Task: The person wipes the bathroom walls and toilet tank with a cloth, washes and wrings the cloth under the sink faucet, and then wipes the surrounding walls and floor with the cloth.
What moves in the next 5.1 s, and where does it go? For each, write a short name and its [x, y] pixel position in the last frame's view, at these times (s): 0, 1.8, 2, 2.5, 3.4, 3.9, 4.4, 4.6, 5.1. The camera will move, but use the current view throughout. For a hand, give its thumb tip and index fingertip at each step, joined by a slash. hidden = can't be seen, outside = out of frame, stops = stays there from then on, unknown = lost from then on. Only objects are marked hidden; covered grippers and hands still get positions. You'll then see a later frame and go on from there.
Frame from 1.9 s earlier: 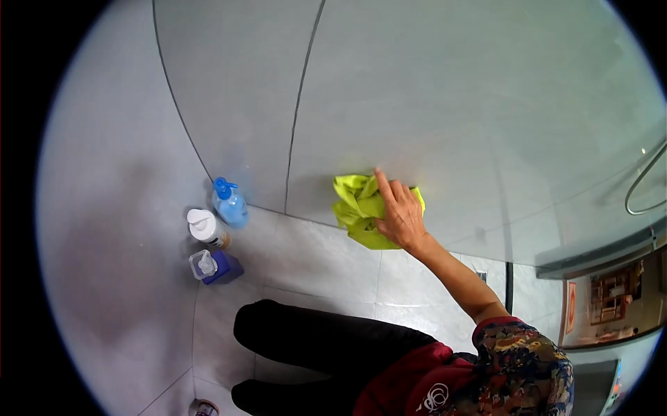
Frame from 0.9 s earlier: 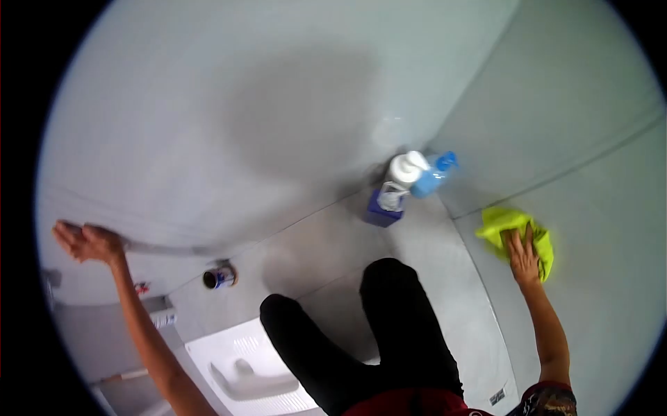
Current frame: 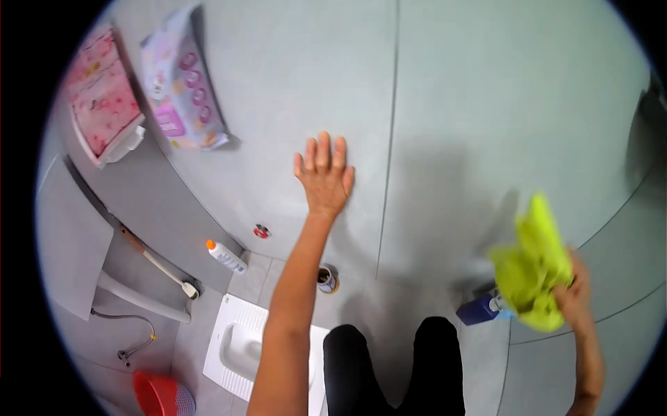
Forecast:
lime green cloth: [533, 270] outside [270, 55] [289, 170] [338, 234] [398, 265] [399, 265] [401, 266] [397, 289]
open blue tin can: [326, 278] [326, 278] [326, 278] [326, 278] [326, 275] [292, 298] [257, 322] [272, 315] [327, 279]
left hand: [349, 165]/[339, 138] [302, 397]/[303, 394] [298, 400]/[301, 399] [292, 391]/[295, 389] [335, 288]/[315, 267] [305, 301]/[284, 292] [269, 325]/[247, 314] [284, 319]/[264, 306] [328, 289]/[317, 272]
right hand: [554, 286]/[551, 262] outside [226, 27]/[221, 3] [294, 179]/[279, 165] [337, 244]/[327, 242] [397, 273]/[388, 272] [402, 274]/[389, 273] [402, 275]/[388, 273] [400, 294]/[389, 291]

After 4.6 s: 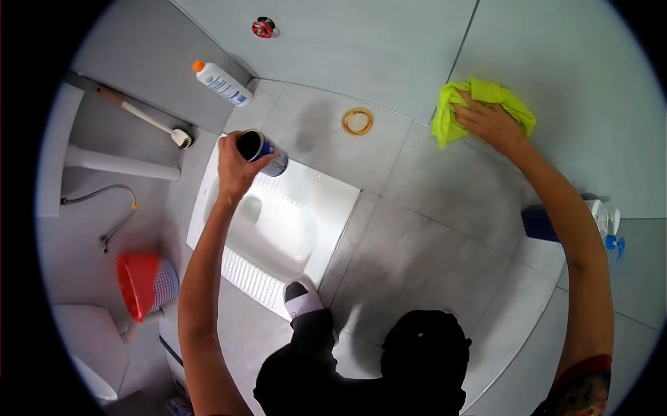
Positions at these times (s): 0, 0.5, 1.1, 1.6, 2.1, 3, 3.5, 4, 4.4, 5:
lime green cloth: [479, 107] [473, 137] [428, 136] [430, 159] [414, 154] [274, 90] [390, 137] [367, 121] [381, 126] [501, 185]
open blue tin can: [262, 153] [339, 105] [331, 106] [337, 110] [338, 110] [252, 191] [246, 163] [231, 175] [259, 139] [305, 109]
gold-rimmed can lid: [357, 121] hidden hidden hidden hidden [272, 182] [268, 152] [254, 165] [286, 135] [324, 112]
left hand: [272, 155]/[245, 134] [356, 118]/[343, 90] [355, 126]/[328, 87] [356, 134]/[326, 109] [353, 133]/[332, 112] [279, 203]/[256, 188] [274, 173]/[259, 165] [257, 185]/[231, 173] [285, 152]/[261, 138] [321, 124]/[299, 113]
right hand: [477, 122]/[458, 113] [475, 147]/[459, 136] [439, 147]/[420, 133] [453, 160]/[431, 144] [438, 156]/[416, 139] [275, 94]/[271, 84] [402, 151]/[395, 128] [362, 132]/[356, 123] [379, 140]/[371, 122] [499, 187]/[512, 175]

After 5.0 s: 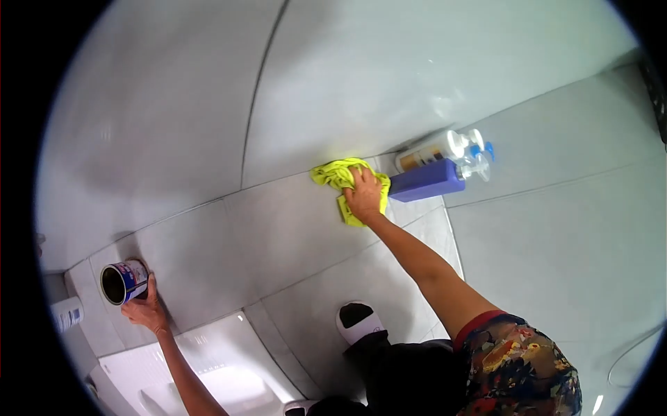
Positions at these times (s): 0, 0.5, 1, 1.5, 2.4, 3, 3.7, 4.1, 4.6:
lime green cloth: [347, 185] [335, 221] [310, 260] [366, 254] [445, 270] [454, 225] [488, 252] [495, 215] [473, 305]
open blue tin can: [125, 281] [132, 298] stops
gold-rimmed can lid: [140, 265] [145, 283] hidden hidden hidden hidden hidden hidden hidden
purple pump bottle: [428, 181] [428, 181] [428, 181] [428, 181] [424, 165] [433, 177] stops
left hand: [149, 278]/[123, 286] [157, 324]/[131, 330] [185, 303]/[170, 277] [376, 231]/[381, 179] [432, 172]/[420, 145] [398, 175]/[393, 148] [423, 200]/[435, 183] [404, 221]/[416, 204] [366, 224]/[367, 205]
right hand: [345, 189]/[351, 168] [331, 232]/[335, 207] [314, 277]/[305, 252] [373, 266]/[361, 251] [443, 281]/[448, 265] [454, 239]/[450, 228] [485, 262]/[483, 255] [491, 225]/[489, 216] [468, 310]/[464, 305]

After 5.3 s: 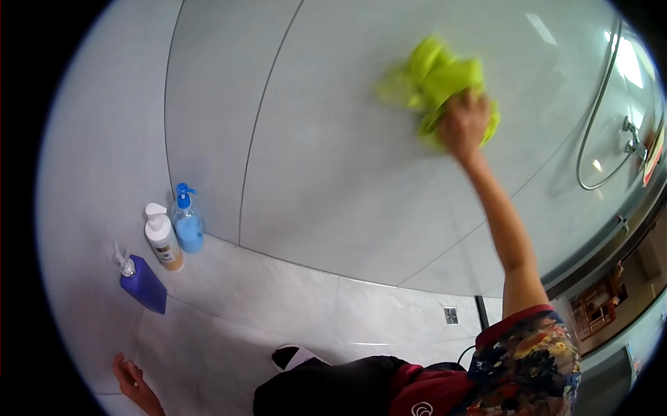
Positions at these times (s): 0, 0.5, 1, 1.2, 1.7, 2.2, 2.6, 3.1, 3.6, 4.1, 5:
lime green cloth: [443, 88] [352, 267] [541, 79] [517, 110] [383, 260] [364, 280] [248, 240] [387, 281] [287, 292] [299, 325] [214, 393]
left hand: [125, 362]/[118, 352] [119, 372]/[114, 364] [129, 359]/[126, 353] [131, 361]/[126, 352] [141, 375]/[136, 368] [136, 372]/[135, 370] [145, 373]/[145, 372] [151, 372]/[149, 369] [147, 365]/[148, 366] [143, 366]/[144, 366] unknown
right hand: [451, 111]/[443, 95] [350, 281]/[341, 279] [551, 100]/[550, 79] [516, 130]/[519, 116] [390, 270]/[381, 262] [363, 286]/[358, 287] [257, 249]/[245, 243] [390, 294]/[380, 288] [303, 287]/[288, 281] [316, 329]/[297, 331] [229, 398]/[215, 401]

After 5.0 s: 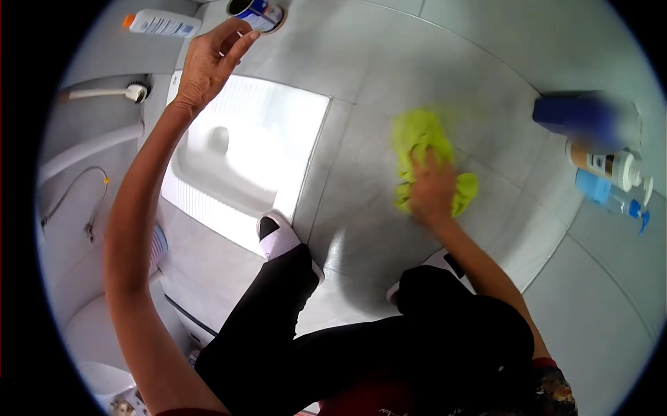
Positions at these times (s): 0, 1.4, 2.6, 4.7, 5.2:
lime green cloth: [427, 158] [374, 106] [192, 227] hidden hidden
left hand: [259, 35]/[250, 37] [180, 233]/[180, 232] [194, 254]/[206, 246] unknown
right hand: [417, 178]/[414, 154] [385, 113]/[369, 81] [187, 226]/[189, 219] unknown

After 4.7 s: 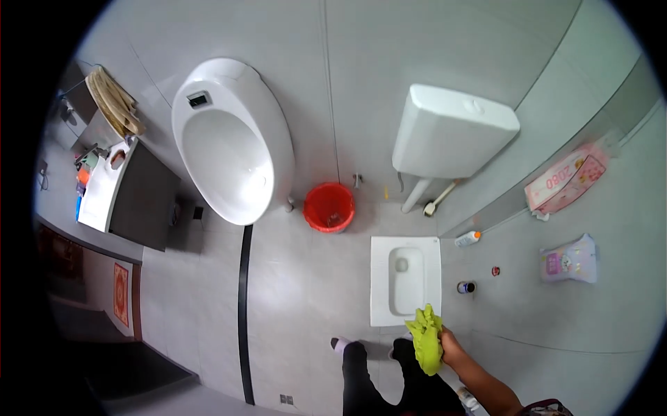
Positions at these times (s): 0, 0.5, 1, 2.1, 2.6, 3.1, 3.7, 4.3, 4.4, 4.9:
lime green cloth: hidden hidden [373, 281] [504, 118] [419, 98] [402, 142] [427, 138] [447, 154] [445, 156] [501, 105]

